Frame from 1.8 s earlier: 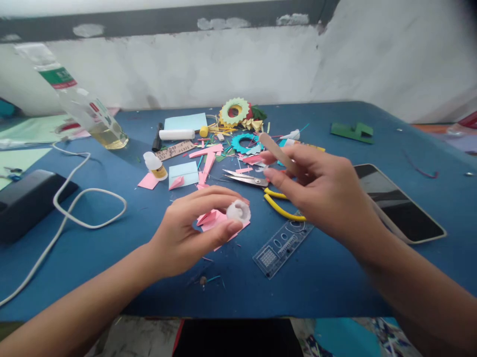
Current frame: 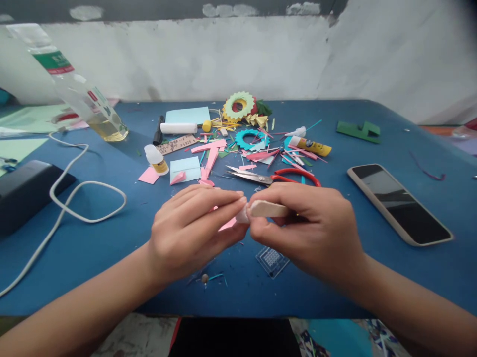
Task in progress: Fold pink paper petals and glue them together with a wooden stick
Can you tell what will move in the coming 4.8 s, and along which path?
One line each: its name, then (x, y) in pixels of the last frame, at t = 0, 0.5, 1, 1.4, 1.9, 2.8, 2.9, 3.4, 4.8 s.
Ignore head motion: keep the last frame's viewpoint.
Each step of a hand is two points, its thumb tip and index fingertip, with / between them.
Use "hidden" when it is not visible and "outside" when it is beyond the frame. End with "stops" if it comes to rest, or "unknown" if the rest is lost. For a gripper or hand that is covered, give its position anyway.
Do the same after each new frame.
wooden craft stick: (271, 209) (275, 205) (283, 197) (270, 201) (265, 199) (329, 134) (314, 141) (273, 164) (237, 206)
white glue stick: (242, 214) (246, 214) (242, 207) (243, 213) (246, 214) (229, 198) (231, 200) (227, 194) (219, 211)
left hand: (248, 226)/(254, 217) (249, 224)/(255, 218) (244, 216)/(248, 203) (246, 222)/(253, 217) (249, 221)/(256, 216) (238, 212)/(240, 192) (239, 213)/(240, 191) (225, 202)/(232, 173) (228, 190)/(214, 229)
right hand: (261, 213)/(243, 215) (266, 212)/(252, 215) (266, 205)/(268, 219) (252, 208)/(254, 216) (258, 211)/(256, 218) (295, 156)/(304, 185) (283, 154)/(291, 168) (284, 168)/(271, 184) (254, 209)/(253, 210)

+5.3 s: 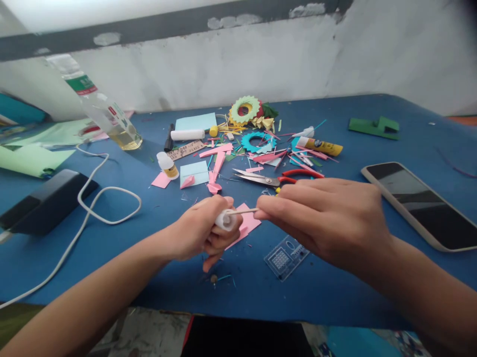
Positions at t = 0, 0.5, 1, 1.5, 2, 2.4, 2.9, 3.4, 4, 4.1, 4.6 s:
wooden craft stick: (246, 211) (256, 188) (249, 188) (249, 191) (248, 189) (243, 192) (240, 196) (242, 199) (249, 185) (244, 194) (244, 196)
white glue stick: (226, 220) (214, 182) hidden hidden hidden hidden hidden hidden hidden hidden hidden
folded pink paper petal: (215, 217) (215, 217) (215, 217) (215, 211) (218, 205) (218, 193) (217, 196) (226, 201) (223, 193) (221, 192) (228, 194)
left hand: (243, 198)/(213, 232) (221, 167)/(221, 196) (213, 183)/(214, 187) (218, 220)/(226, 217) (225, 212)/(224, 209) (233, 199)/(228, 194) (235, 202)/(234, 194) (235, 203)/(239, 197) (242, 201)/(236, 191) (242, 201)/(235, 190) (243, 205)/(239, 191)
right hand: (269, 206)/(262, 211) (266, 191)/(270, 202) (258, 190)/(260, 199) (258, 191)/(258, 200) (258, 191)/(255, 197) (254, 196)/(247, 192) (261, 199)/(247, 195) (261, 205)/(250, 199) (272, 197)/(260, 188) (268, 202)/(256, 194) (262, 203)/(254, 199)

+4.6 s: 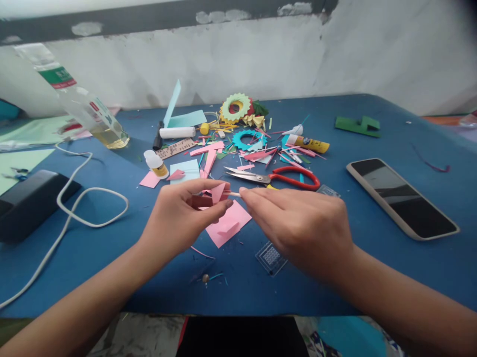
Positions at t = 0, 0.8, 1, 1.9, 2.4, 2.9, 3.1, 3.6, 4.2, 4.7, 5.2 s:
wooden craft stick: (234, 194) (240, 180) (234, 187) (236, 189) (237, 192) (238, 192) (238, 191) (242, 187) (234, 198) (238, 189) (237, 203)
folded pink paper petal: (218, 192) (212, 186) (210, 185) (219, 188) (221, 188) (222, 189) (222, 191) (223, 191) (219, 185) (227, 187) (219, 198)
left hand: (233, 203)/(229, 189) (232, 196)/(226, 181) (232, 195)/(226, 179) (226, 187)/(228, 177) (228, 190)/(230, 178) (230, 191)/(232, 179) (231, 192)/(232, 181) (230, 189)/(232, 178) (223, 184)/(226, 174) (225, 190)/(222, 175) (215, 199)/(222, 194)
right hand: (252, 200)/(244, 197) (258, 190)/(249, 181) (248, 194)/(240, 188) (251, 197)/(242, 179) (252, 200)/(245, 181) (253, 202)/(245, 183) (252, 202)/(244, 182) (254, 201)/(246, 180) (249, 206)/(241, 190) (250, 198)/(233, 204) (252, 215)/(232, 207)

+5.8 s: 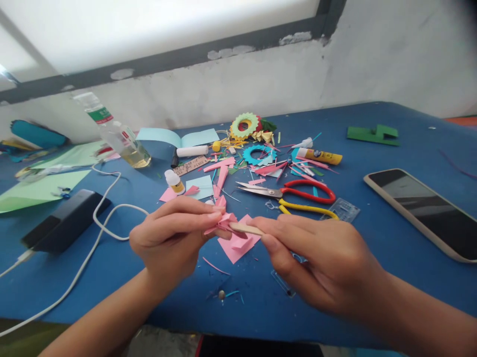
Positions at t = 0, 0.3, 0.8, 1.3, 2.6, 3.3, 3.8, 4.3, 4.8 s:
wooden craft stick: (248, 229) (253, 237) (268, 249) (259, 199) (244, 208) (245, 214) (233, 226) (241, 228) (245, 223)
white glue stick: (209, 202) (209, 202) (209, 202) hidden (227, 209) (238, 216) (230, 227) (227, 225) (233, 225)
folded pink paper petal: (227, 227) (240, 240) (248, 255) (225, 206) (241, 221) stops
left hand: (223, 220)/(225, 221) (235, 238)/(239, 234) (244, 254)/(264, 253) (229, 215)/(233, 204) (234, 217)/(228, 204) (240, 211)/(250, 212) (238, 211)/(242, 234) (237, 210)/(240, 234) (240, 215)/(248, 228)
right hand: (265, 242)/(245, 228) (271, 243)/(257, 248) (283, 249)/(283, 272) (267, 200)/(259, 207) (259, 217)/(244, 209) (266, 220)/(251, 210) (259, 232)/(239, 218) (266, 229)/(244, 221) (266, 229)/(249, 219)

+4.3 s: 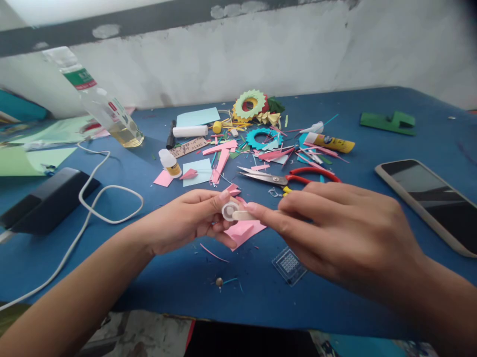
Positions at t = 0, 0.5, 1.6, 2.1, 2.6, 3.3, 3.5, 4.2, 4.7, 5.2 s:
wooden craft stick: (244, 215) (249, 210) (253, 234) (254, 223) (256, 213) (261, 220) (262, 211) (254, 204) (239, 212) (241, 213)
white glue stick: (230, 211) (238, 211) (242, 240) (240, 223) (243, 217) (246, 210) (248, 208) (244, 202) (230, 213) (218, 211)
left hand: (242, 194)/(244, 221) (246, 200)/(253, 216) (258, 227)/(253, 253) (251, 210)/(251, 234) (251, 204)/(261, 219) (246, 201)/(263, 205) (242, 201)/(261, 204) (253, 197)/(254, 200) (231, 187)/(219, 227) (240, 192)/(205, 226)
right hand: (274, 217)/(249, 208) (274, 217)/(253, 205) (293, 224)/(276, 238) unknown

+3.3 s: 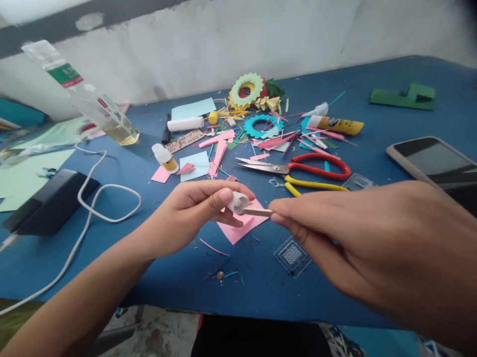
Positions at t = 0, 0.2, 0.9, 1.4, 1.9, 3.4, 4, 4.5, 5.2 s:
wooden craft stick: (258, 212) (258, 203) (251, 196) (234, 205) (234, 207) (245, 238) (246, 213) (237, 212) (234, 218)
white glue stick: (238, 203) (239, 202) (235, 195) (224, 207) (211, 205) (232, 245) (221, 220) (223, 213) (222, 213)
left hand: (240, 193)/(259, 197) (235, 194)/(257, 196) (247, 189)/(249, 191) (225, 179)/(214, 222) (234, 184)/(197, 222) (248, 234)/(218, 247) (232, 189)/(202, 230) (230, 183)/(204, 225) (227, 183)/(207, 227)
right hand: (293, 215)/(274, 216) (298, 208)/(277, 208) (278, 210)/(264, 202) (258, 211)/(245, 206) (261, 218)/(236, 207) (287, 226)/(261, 237) (275, 209)/(254, 221) (270, 215)/(246, 211) (268, 221)/(246, 215)

